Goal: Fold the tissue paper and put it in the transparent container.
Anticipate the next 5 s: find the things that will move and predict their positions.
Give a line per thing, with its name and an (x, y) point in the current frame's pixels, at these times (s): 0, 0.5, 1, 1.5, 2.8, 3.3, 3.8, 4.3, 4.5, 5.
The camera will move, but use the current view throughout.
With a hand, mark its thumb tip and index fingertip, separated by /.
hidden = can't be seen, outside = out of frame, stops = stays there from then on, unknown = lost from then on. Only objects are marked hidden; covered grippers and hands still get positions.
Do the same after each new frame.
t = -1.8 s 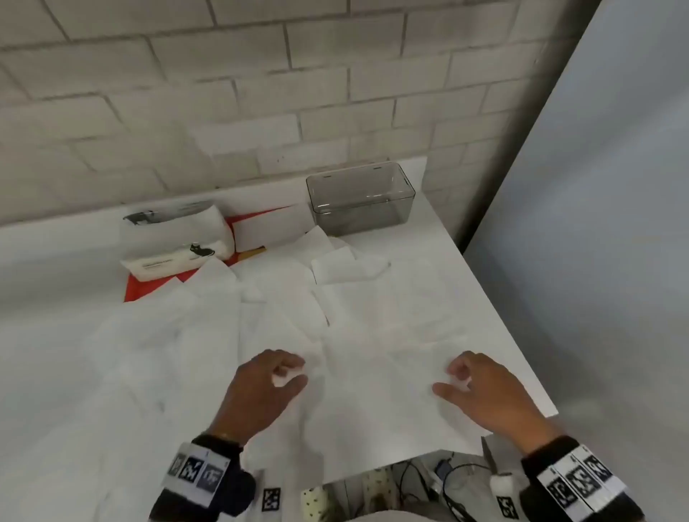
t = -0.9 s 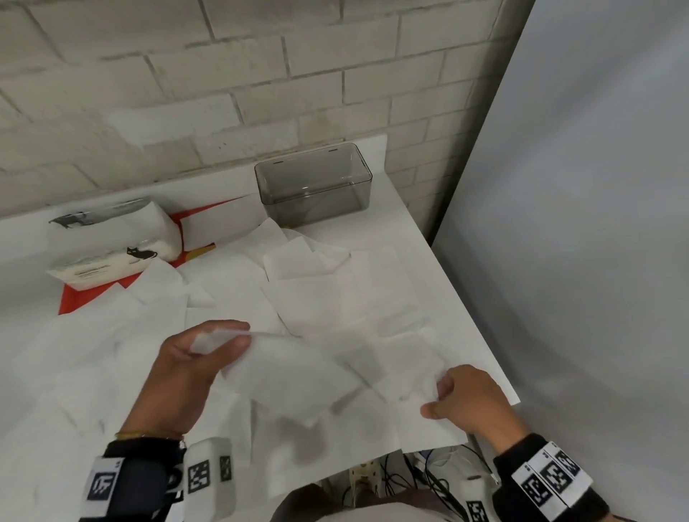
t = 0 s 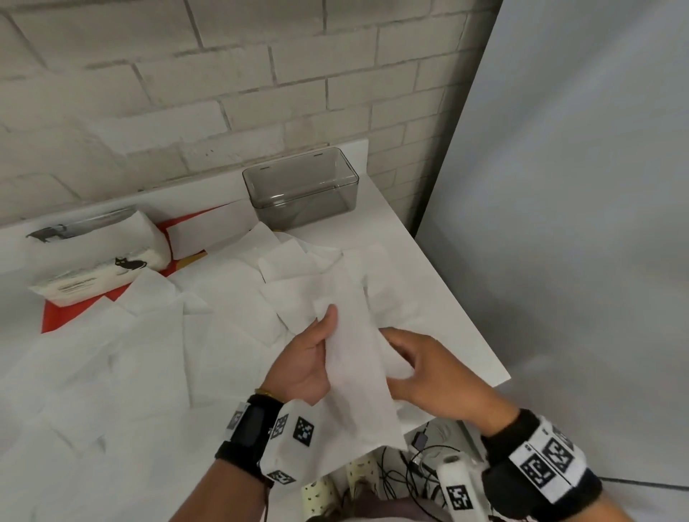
white tissue stack: (358, 371) (275, 380) (276, 392) (333, 389) (174, 365) (310, 399) (277, 392) (274, 417) (289, 357) (294, 340)
left hand: (337, 304)/(361, 316) (262, 338)/(276, 336) (269, 355)/(268, 325) (330, 368)/(330, 361) (183, 332)/(227, 326) (280, 327)/(278, 370) (266, 341)/(273, 344) (259, 351)/(212, 390) (243, 318)/(255, 342) (259, 300)/(277, 310)
right hand: (368, 385)/(357, 337) (387, 367)/(423, 330) (404, 370)/(422, 345) (406, 318)/(401, 315) (359, 268)/(349, 269) (326, 278)/(322, 270) (343, 287)/(338, 257) (306, 354)/(286, 291) (299, 334)/(289, 324) (311, 300)/(292, 319)

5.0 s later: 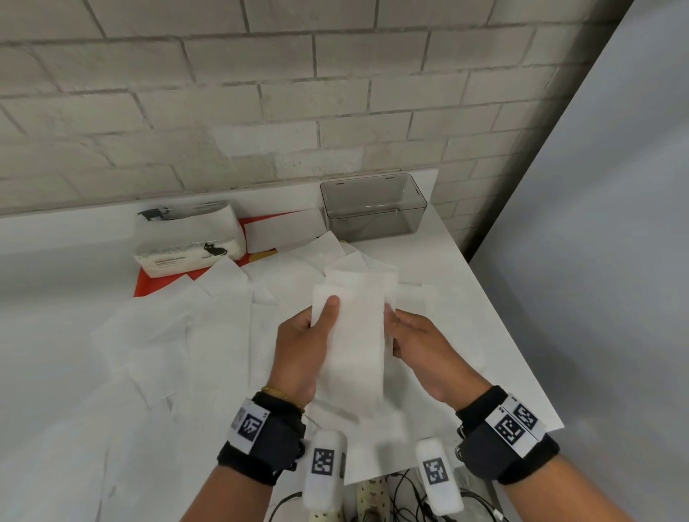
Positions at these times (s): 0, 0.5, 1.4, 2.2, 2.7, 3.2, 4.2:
white tissue stack: (353, 342) (370, 350) (385, 372) (389, 376) (394, 372) (387, 373) (372, 358)
left hand: (337, 297)/(349, 310) (371, 321)/(369, 314) (346, 386)/(345, 360) (356, 389)/(364, 372) (354, 384)/(366, 373) (355, 383)/(362, 369) (347, 348)/(349, 334)
right hand: (382, 306)/(359, 321) (369, 336)/(361, 325) (409, 383)/(414, 355) (407, 393)/(416, 374) (413, 387)/(420, 370) (416, 389)/(415, 368) (411, 349)/(406, 337)

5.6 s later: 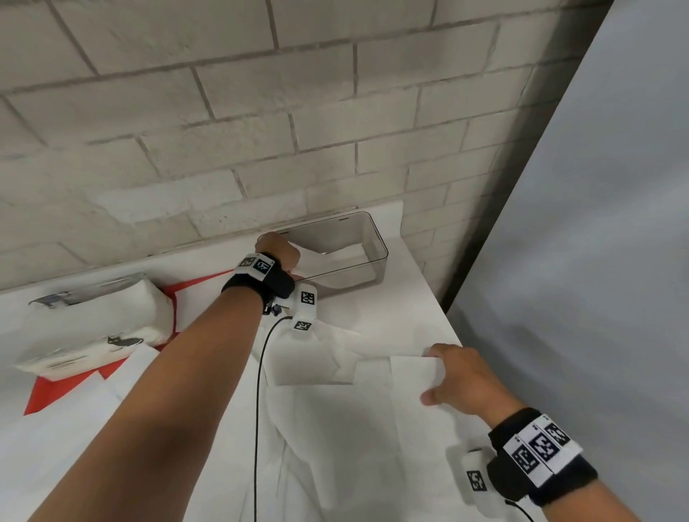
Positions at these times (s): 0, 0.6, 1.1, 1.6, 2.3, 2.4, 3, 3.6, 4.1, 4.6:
white tissue stack: (418, 404) (374, 387) (217, 507) (278, 460) outside outside (321, 425) (378, 422) (430, 430) (429, 437)
left hand: (291, 256)/(285, 253) (375, 378)/(373, 349) (206, 467)/(235, 460) (241, 422)/(290, 419) (222, 503)/(244, 462) outside/(251, 491) (299, 404)/(313, 379) (336, 435)/(309, 373) (398, 455)/(391, 422) (404, 438)/(398, 421)
right hand: (422, 402)/(423, 359) (384, 357)/(383, 346) (309, 431)/(310, 381) (275, 447)/(270, 446) (370, 397)/(394, 359) (369, 393)/(386, 362) (322, 380)/(320, 372) (421, 430)/(424, 414) (461, 466)/(469, 422) (449, 456)/(458, 429)

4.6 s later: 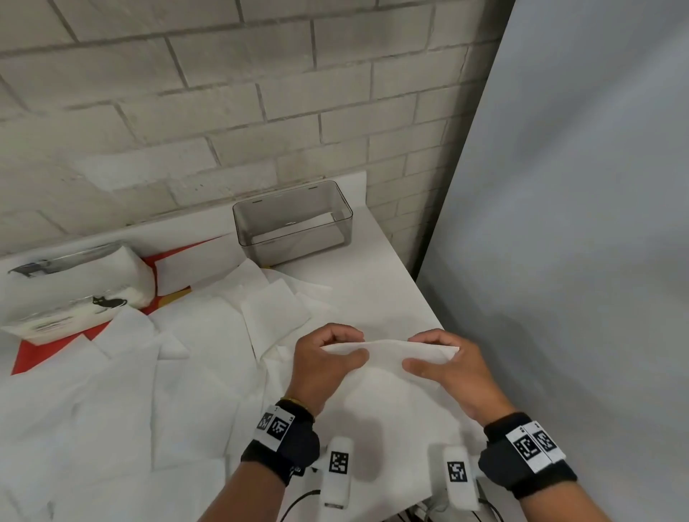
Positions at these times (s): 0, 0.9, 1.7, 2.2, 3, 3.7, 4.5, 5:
white tissue stack: (388, 353) (374, 345) (381, 333) (389, 316) (360, 302) (338, 302) (324, 281) (288, 195)
left hand: (367, 356)/(361, 341) (376, 336)/(376, 316) (382, 312)/(399, 306) (384, 326)/(388, 306) (334, 298)/(328, 288) (298, 310)/(301, 309) (286, 289)/(291, 286) (253, 210)/(251, 215)
right hand: (404, 365)/(411, 345) (393, 358)/(390, 353) (376, 355)/(368, 341) (378, 348)/(376, 333) (396, 319)/(396, 309) (380, 287)/(374, 289) (378, 259)/(374, 276) (361, 319)/(367, 306)

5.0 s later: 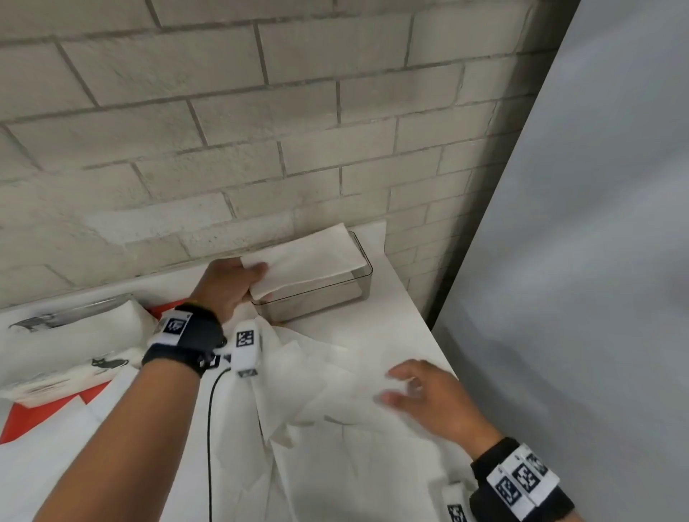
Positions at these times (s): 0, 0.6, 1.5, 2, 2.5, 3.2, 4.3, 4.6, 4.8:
white tissue stack: (307, 262) (315, 279) (307, 286) stops
white tissue stack: (361, 404) (360, 416) (361, 409) (386, 398) (366, 370) (364, 400) (399, 417) (409, 429) (413, 423)
left hand: (267, 269)/(266, 274) (283, 271)/(274, 270) (334, 284)/(319, 255) (370, 373)/(351, 385) (363, 346)/(362, 350) (376, 349)/(376, 362) (389, 395)/(398, 377) (399, 400)/(407, 396) (406, 443)/(409, 416)
right hand: (382, 398)/(389, 380) (377, 451)/(384, 417) (395, 425)/(418, 427) (417, 403)/(419, 384) (432, 461)/(418, 448) (371, 413)/(396, 383) (389, 391)/(402, 350) (394, 408)/(383, 328) (411, 386)/(414, 373)

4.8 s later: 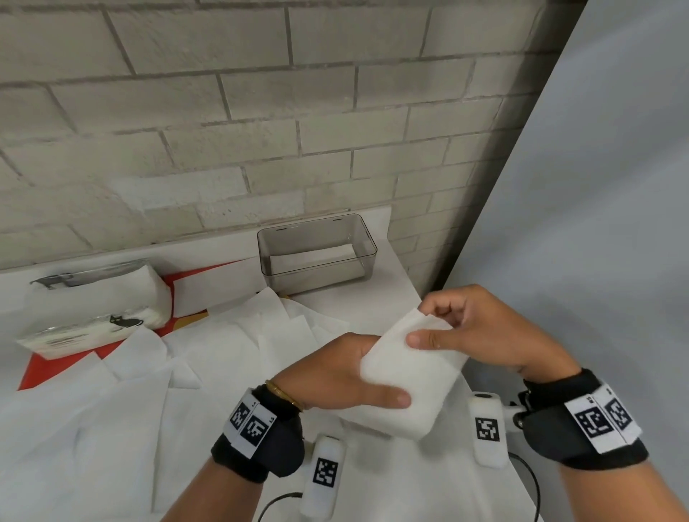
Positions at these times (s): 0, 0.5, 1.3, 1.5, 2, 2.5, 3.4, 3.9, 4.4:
white tissue stack: (411, 375) (415, 367) (424, 382) (421, 384) (397, 381) (297, 237) (320, 252) stops
white tissue sheet: hidden (327, 319) (327, 319) (327, 319) (327, 319) (327, 319) (324, 312) (323, 306) (333, 294)
left hand: (405, 391)/(408, 369) (383, 369)/(377, 356) (389, 382)/(393, 370) (393, 392)/(396, 376) (373, 367)/(376, 358) (255, 240)/(254, 239) (283, 239)/(276, 244) (315, 239)/(307, 224) (329, 305)/(327, 294)
right hand: (412, 341)/(415, 331) (456, 367)/(459, 367) (435, 397)/(447, 384) (434, 403)/(443, 383) (415, 376)/(420, 363) (347, 344)/(357, 312) (333, 349)/(339, 329) (347, 326)/(338, 314) (362, 297)/(356, 285)

